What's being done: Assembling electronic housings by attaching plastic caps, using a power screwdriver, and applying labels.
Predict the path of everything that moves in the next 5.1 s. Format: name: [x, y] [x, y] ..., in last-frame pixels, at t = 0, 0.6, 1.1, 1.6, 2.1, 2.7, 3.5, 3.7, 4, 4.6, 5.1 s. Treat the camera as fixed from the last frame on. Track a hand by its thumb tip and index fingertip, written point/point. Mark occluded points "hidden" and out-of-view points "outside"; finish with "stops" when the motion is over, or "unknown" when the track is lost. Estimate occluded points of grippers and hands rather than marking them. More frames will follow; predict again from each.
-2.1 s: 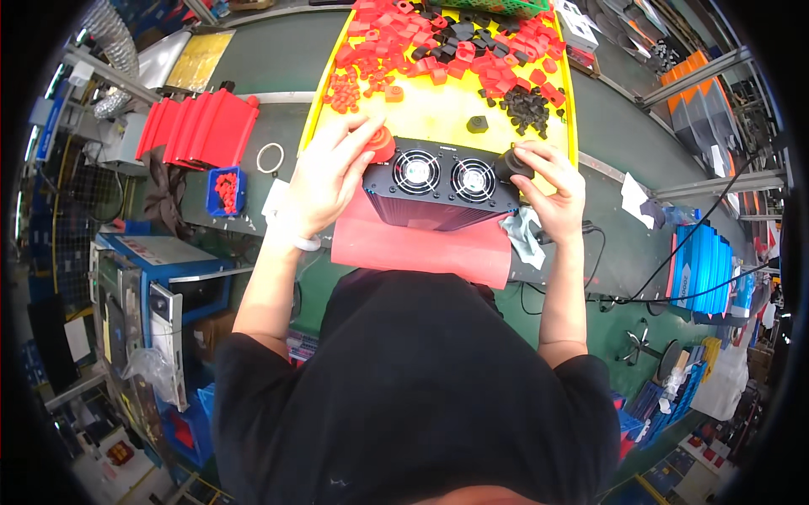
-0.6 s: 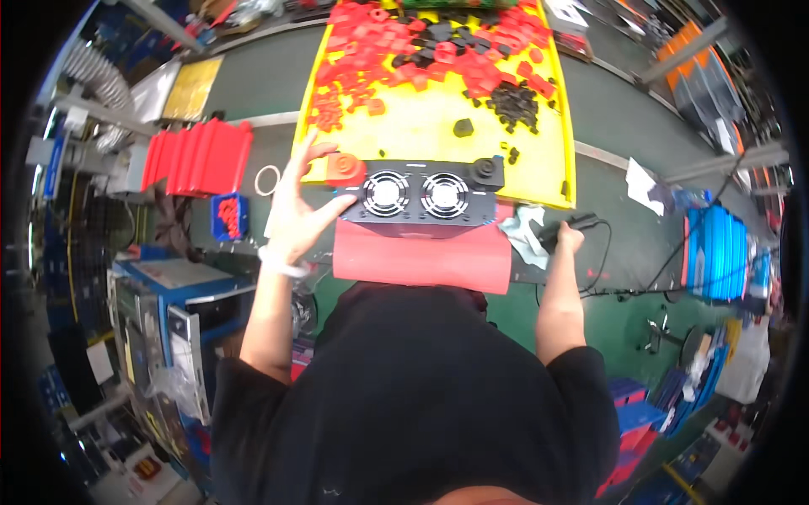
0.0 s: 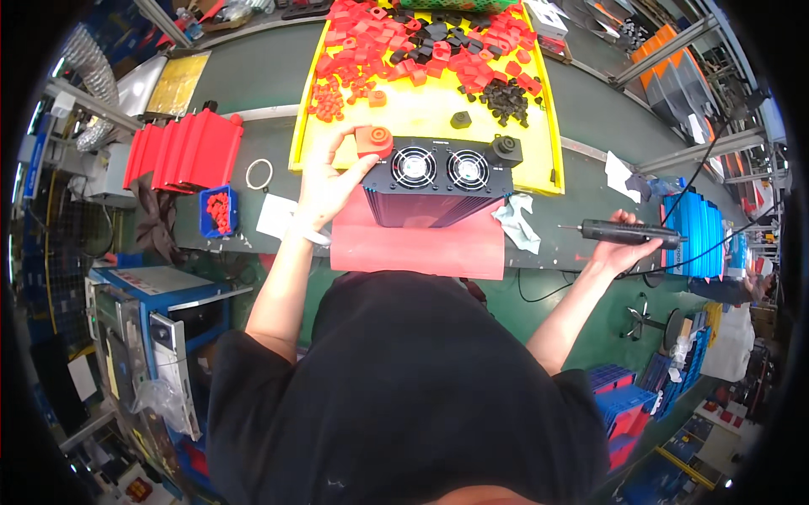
black corded power screwdriver: [626, 232] [524, 53] [441, 33] [408, 30] [385, 29] [402, 31] [376, 23] outside [648, 113] [626, 109] [616, 96]
left hand: [376, 160]/[363, 129] [387, 155]/[377, 127] [391, 158]/[382, 128] [391, 158]/[384, 128] [389, 158]/[381, 129] [386, 158]/[376, 128] [383, 157]/[374, 128] [383, 157]/[372, 126] [378, 154]/[354, 107] [493, 165]/[491, 131] [493, 166]/[487, 137]
right hand: [659, 242]/[639, 223] [559, 29]/[531, 6] [446, 16]/[440, 4] [397, 13]/[399, 4] [384, 33]/[377, 12] [379, 36]/[379, 18] [419, 30]/[380, 13] unknown

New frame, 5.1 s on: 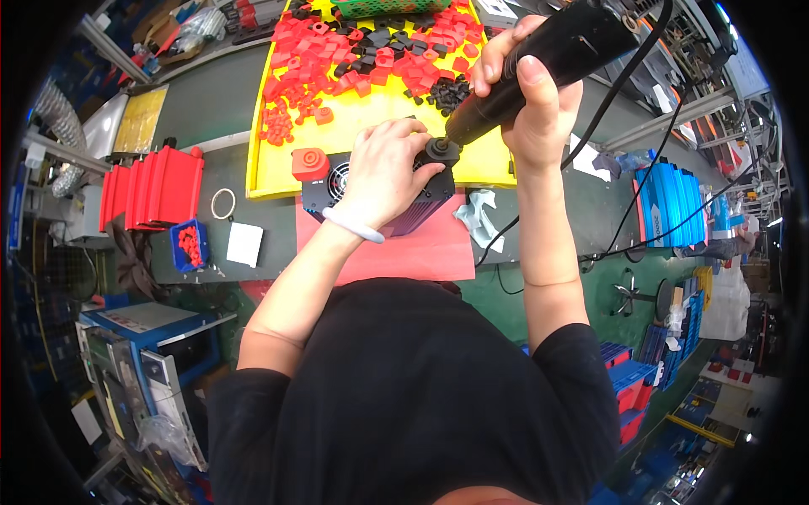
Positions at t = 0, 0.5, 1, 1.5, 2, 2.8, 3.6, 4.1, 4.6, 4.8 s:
black corded power screwdriver: [537, 72] [526, 67] [615, 98] [536, 205] [515, 213] hidden hidden hidden hidden hidden
left hand: [435, 167]/[425, 139] [435, 167]/[427, 144] [433, 168]/[424, 141] [324, 164]/[304, 127] [318, 183]/[305, 148] [337, 176]/[320, 149] [346, 175]/[329, 153] stops
right hand: [527, 64]/[517, 32] [507, 67]/[500, 37] [684, 128]/[630, 51] [533, 190]/[535, 191] [508, 205]/[519, 213] [317, 163]/[355, 149] [349, 157]/[349, 145] [344, 153]/[363, 136] [354, 159]/[338, 147] [356, 164]/[340, 147]

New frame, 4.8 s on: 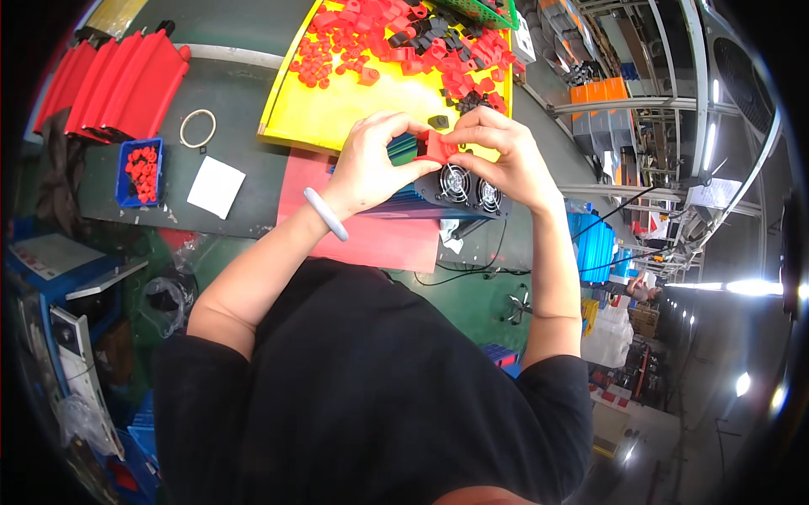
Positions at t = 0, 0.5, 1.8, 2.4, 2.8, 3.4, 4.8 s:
left hand: [435, 166]/[422, 135] [430, 167]/[419, 137] [433, 159]/[416, 134] [429, 162]/[413, 135] [426, 160]/[413, 130] [428, 163]/[415, 135] [418, 159]/[404, 131]
right hand: [457, 163]/[451, 142] [455, 161]/[458, 123] [441, 149]/[460, 142] [450, 154]/[452, 127] [436, 148]/[452, 126] [441, 152]/[449, 131] [435, 154]/[451, 136]

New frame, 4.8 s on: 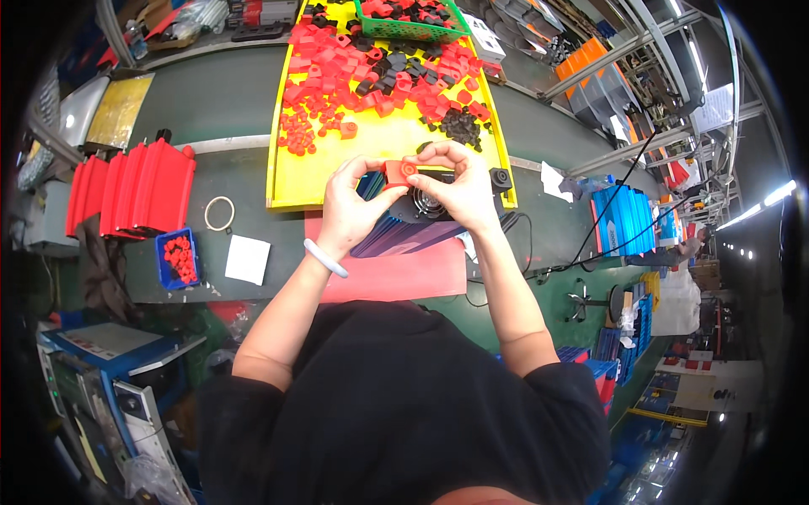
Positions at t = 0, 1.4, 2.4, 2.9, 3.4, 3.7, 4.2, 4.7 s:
left hand: [401, 191]/[382, 171] [396, 190]/[379, 171] [396, 190]/[380, 171] [392, 191]/[377, 170] [391, 187]/[374, 168] [390, 185]/[375, 163] [368, 177]/[362, 128] [321, 177]/[301, 146]
right hand: [411, 182]/[421, 161] [401, 181]/[423, 164] [405, 183]/[409, 147] [408, 179]/[418, 156] [403, 176]/[424, 164] [485, 157]/[499, 145] [508, 223]/[499, 222] [470, 239]/[481, 234]

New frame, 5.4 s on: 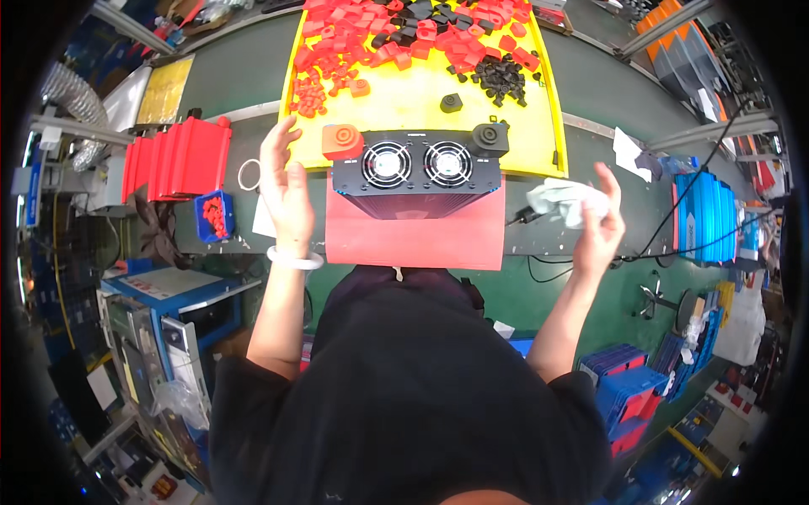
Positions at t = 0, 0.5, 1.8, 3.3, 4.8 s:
pale blue wiping cloth: [568, 201] [397, 131] [391, 118] [427, 136] [462, 215]
left hand: [299, 154]/[288, 120] [384, 161]/[332, 107] [353, 158]/[321, 114] [344, 150]/[317, 107] [335, 152]/[319, 112]
right hand: [589, 192]/[588, 177] [457, 141]/[426, 131] [447, 129]/[420, 131] [480, 158]/[448, 147] [499, 227]/[482, 222]

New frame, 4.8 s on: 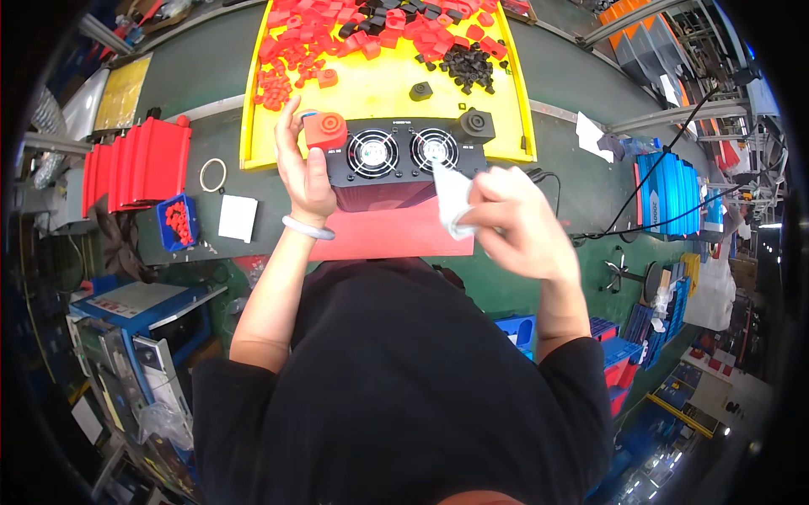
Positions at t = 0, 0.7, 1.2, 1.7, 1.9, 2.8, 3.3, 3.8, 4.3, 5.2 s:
blue metal inverter housing with two fans: [397, 163] [397, 163] [397, 163] [397, 163] [397, 163] [373, 183] [316, 227] [298, 259] [296, 255] [384, 206]
pale blue wiping cloth: [456, 202] [386, 145] [502, 187] [496, 199] [496, 199] [496, 199] [496, 199] [496, 199] [496, 199] hidden
left hand: [317, 142]/[297, 100] [324, 140]/[300, 98] [314, 162]/[273, 89] [475, 144]/[435, 73] [473, 165]/[438, 94] [368, 179]/[333, 123] [273, 248]/[233, 207] [224, 343]/[227, 284] [220, 339]/[222, 278] [254, 202]/[280, 194]
right hand: [489, 213]/[472, 209] [395, 184]/[376, 168] [519, 175]/[514, 166] [469, 185]/[467, 185] [465, 190]/[462, 190] [440, 190]/[432, 189] [416, 173]/[400, 172] [440, 173]/[422, 174] [427, 164]/[424, 176] [503, 169]/[496, 171]

